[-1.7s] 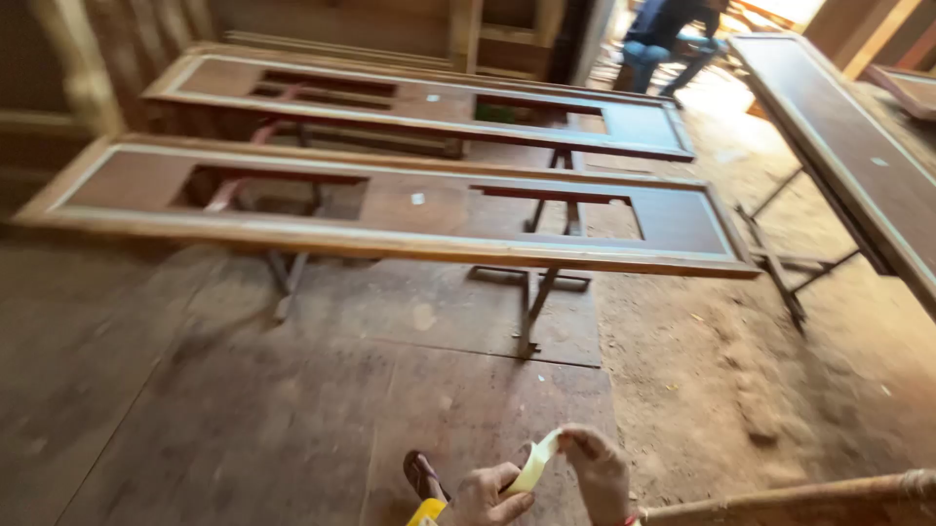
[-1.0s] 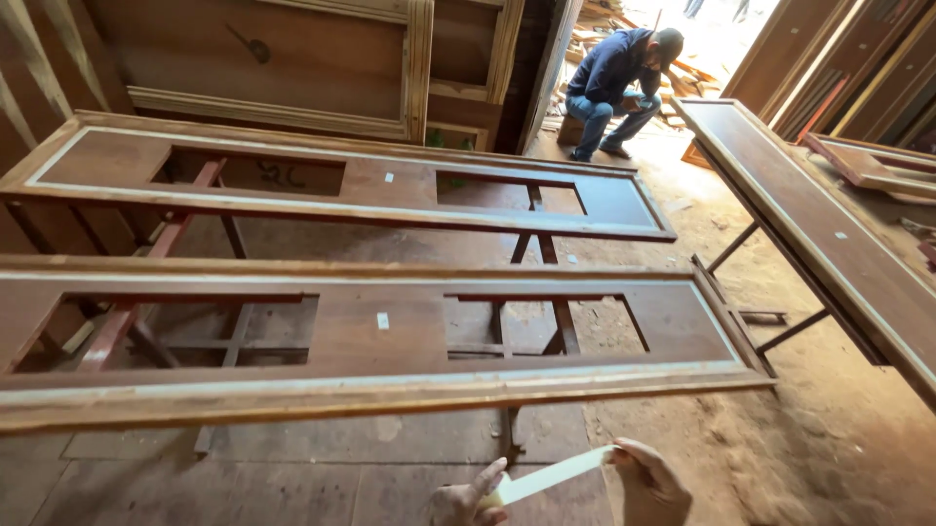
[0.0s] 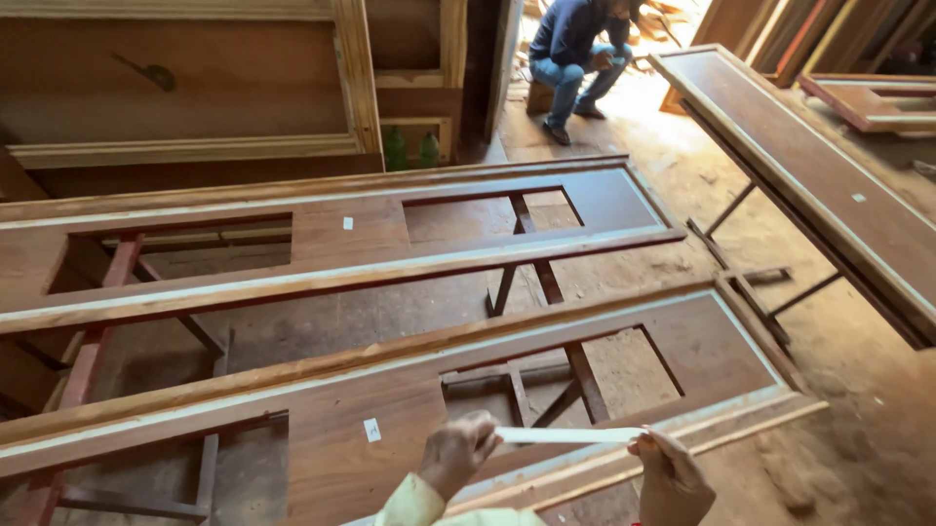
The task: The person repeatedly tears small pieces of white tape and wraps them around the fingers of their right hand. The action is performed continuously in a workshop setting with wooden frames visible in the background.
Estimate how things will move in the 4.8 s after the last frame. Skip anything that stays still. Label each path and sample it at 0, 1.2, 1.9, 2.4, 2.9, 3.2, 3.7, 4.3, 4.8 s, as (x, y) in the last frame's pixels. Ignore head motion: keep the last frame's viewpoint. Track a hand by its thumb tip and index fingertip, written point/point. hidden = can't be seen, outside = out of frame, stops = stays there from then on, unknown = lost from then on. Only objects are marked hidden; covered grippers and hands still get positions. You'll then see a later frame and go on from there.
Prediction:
roll of white masking tape: hidden hidden hidden (447, 502) (383, 441) (377, 437) (369, 441) stops
strip of white tape: (567, 435) (590, 507) hidden hidden (547, 487) (533, 463) (513, 444) (491, 444) (496, 443)
left hand: (499, 436)/(491, 435) (483, 477)/(499, 467) (476, 485)/(483, 479) (481, 470)/(483, 479) (412, 456)/(421, 424) (405, 464)/(410, 436) (511, 449)/(519, 436) (488, 440)/(485, 446) (491, 442)/(486, 446)
right hand: (645, 443)/(650, 433) (512, 472)/(510, 457) (492, 482)/(496, 477) (489, 474)/(494, 471) (561, 465)/(562, 446) (579, 454)/(565, 420) (582, 477)/(541, 428) (590, 470)/(541, 433) (553, 465)/(506, 435)

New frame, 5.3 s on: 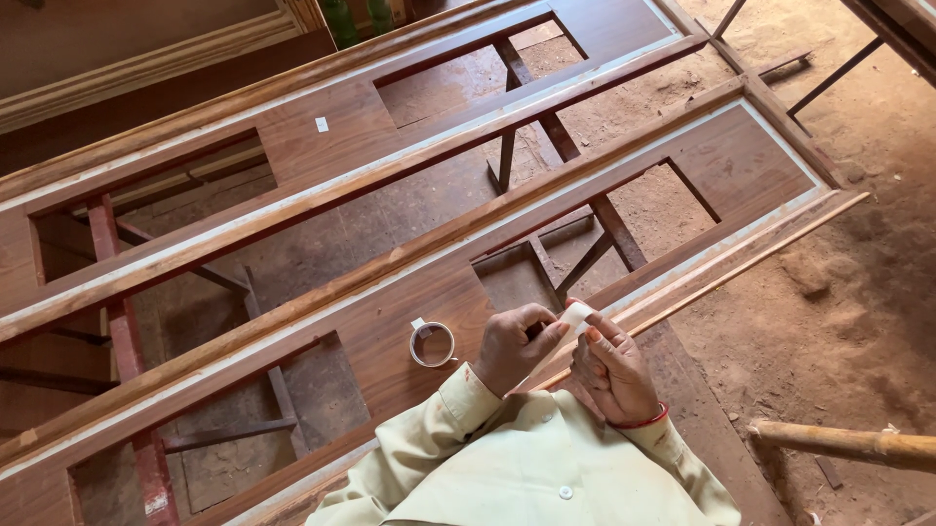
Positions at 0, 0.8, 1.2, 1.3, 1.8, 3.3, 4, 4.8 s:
strip of white tape: (575, 317) (552, 331) (539, 330) (537, 332) (544, 337) (574, 325) (550, 323) (558, 323)
left hand: (566, 326)/(556, 322) (544, 316)/(549, 306) (535, 308)/(538, 293) (534, 307)/(537, 289) (551, 326)/(552, 304) (554, 361)/(570, 330) (530, 317)/(547, 291) (537, 344)/(547, 294)
right hand: (593, 333)/(570, 308) (590, 343)/(560, 339) (566, 353)/(546, 364) (563, 352)/(545, 366) (570, 347)/(549, 354) (622, 340)/(567, 327) (562, 368)/(542, 347) (578, 360)/(562, 332)

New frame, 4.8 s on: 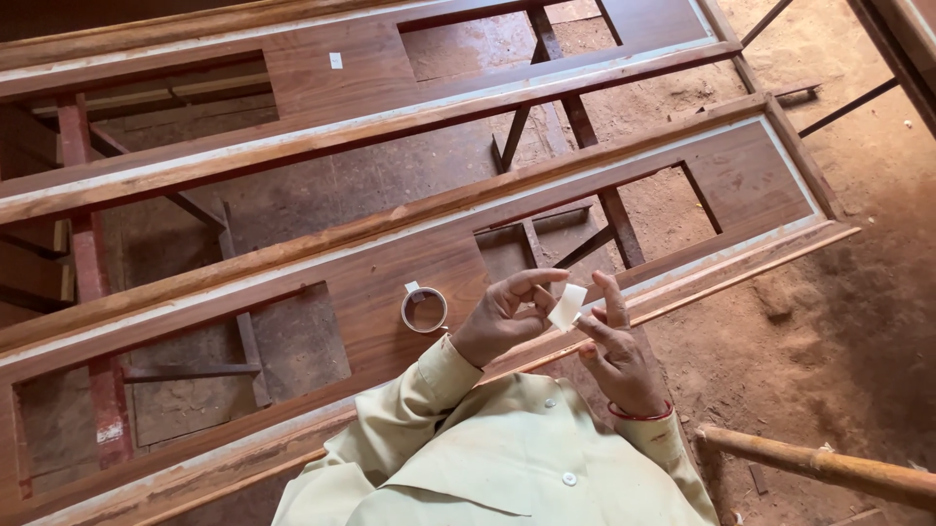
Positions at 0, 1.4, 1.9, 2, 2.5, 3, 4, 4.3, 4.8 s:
strip of white tape: (567, 307) (574, 323) (561, 331) (561, 335) (565, 325) (600, 298) (614, 316) (611, 301) (601, 303)
left hand: (543, 325)/(563, 276) (570, 309)/(572, 320) (568, 310)/(575, 320) (582, 322)/(585, 332) (565, 291)/(567, 321) (542, 279)/(537, 248) (561, 332)/(551, 359) (544, 307)/(564, 302) (582, 317)/(581, 315)
right hand: (581, 347)/(567, 316) (555, 356)/(562, 324) (567, 366)/(561, 333) (570, 359)/(568, 329) (581, 385)/(576, 345) (640, 352)/(633, 297) (667, 344)/(648, 292) (654, 348)/(647, 285) (599, 343)/(608, 289)

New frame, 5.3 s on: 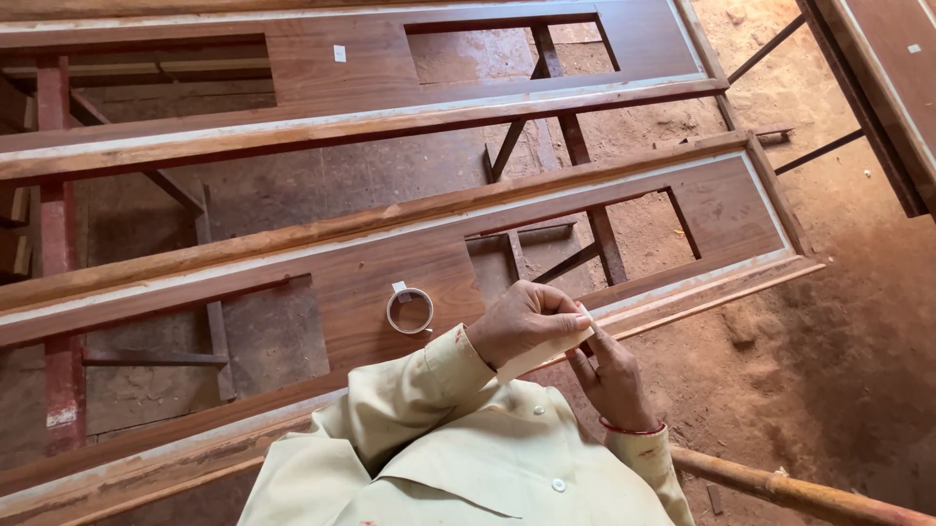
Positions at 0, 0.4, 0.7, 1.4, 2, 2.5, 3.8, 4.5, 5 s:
strip of white tape: (556, 343) (551, 345) (550, 351) (560, 339) (571, 353) (609, 329) (600, 340) (610, 313) (603, 317)
left hand: (584, 323)/(585, 330) (576, 322)/(577, 330) (579, 325)/(581, 333) (584, 311)/(589, 317) (584, 335)/(585, 351) (581, 328)/(563, 302) (540, 334)/(563, 358) (602, 331)/(596, 326) (595, 324)/(595, 327)
right hand: (569, 348)/(580, 310) (568, 346)/(570, 321) (561, 369)/(565, 333) (571, 372)/(560, 349) (604, 374)/(630, 354) (649, 357)/(641, 323) (674, 338)/(656, 312) (630, 331)/(624, 302) (636, 336)/(608, 304)

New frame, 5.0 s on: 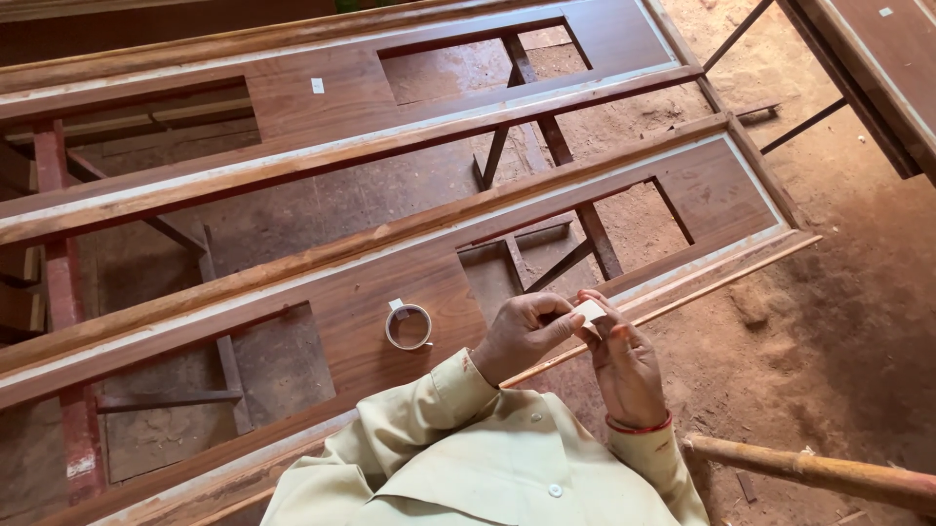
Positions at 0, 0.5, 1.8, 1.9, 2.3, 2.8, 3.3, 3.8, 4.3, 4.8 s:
strip of white tape: (588, 313) (592, 318) (563, 305) (555, 310) (549, 327) (551, 314) (590, 314) (601, 319) (595, 324) (580, 306)
left hand: (580, 320)/(581, 323) (586, 332)/(582, 323) (566, 271)/(566, 261) (568, 277)/(567, 266) (546, 299)/(555, 314) (555, 283)/(571, 289) (598, 361)/(615, 356) (580, 378)/(597, 371) (575, 350)/(587, 341) (574, 313)/(588, 301)
right hand: (622, 328)/(593, 299) (613, 326)/(603, 309) (585, 338)/(553, 330) (589, 333)/(559, 317) (609, 338)/(562, 323) (579, 357)/(543, 346) (636, 333)/(577, 320) (668, 335)/(599, 299) (656, 358)/(601, 330) (574, 374)/(563, 332)

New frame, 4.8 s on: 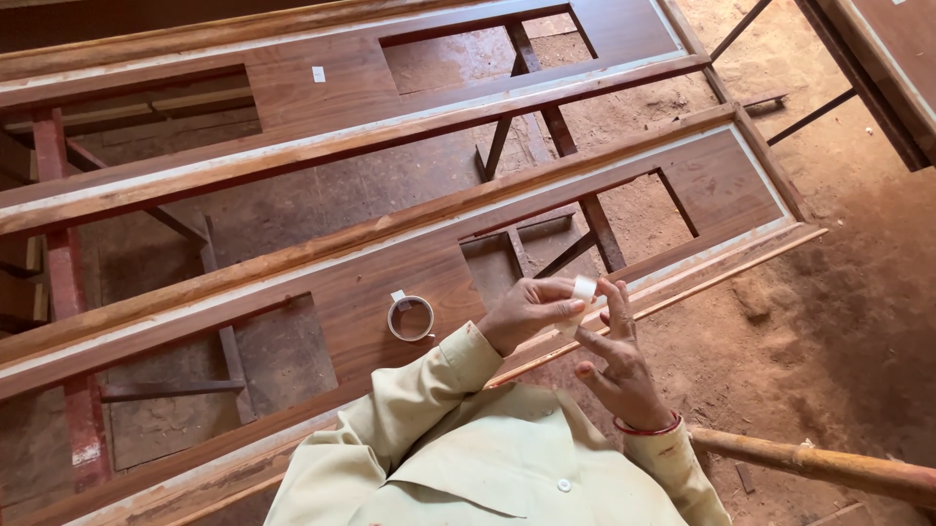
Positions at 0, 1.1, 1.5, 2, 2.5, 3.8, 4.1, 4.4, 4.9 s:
strip of white tape: (581, 301) (579, 318) (578, 322) (570, 326) (591, 320) (587, 330) (583, 337) (579, 340) (595, 331)
left hand: (574, 308)/(588, 296) (562, 336)/(571, 323) (559, 324)/(574, 320) (575, 317)/(588, 315) (584, 341)/(597, 337) (585, 314)/(598, 319) (589, 321)/(590, 327) (581, 318)/(582, 324) (594, 312)/(594, 312)
right hand: (575, 369)/(564, 327) (586, 368)/(587, 315) (581, 377)/(578, 325) (564, 386)/(562, 339) (579, 368)/(587, 319) (575, 354)/(583, 321) (575, 358)/(576, 327) (573, 362)/(575, 332) (577, 363)/(586, 321)

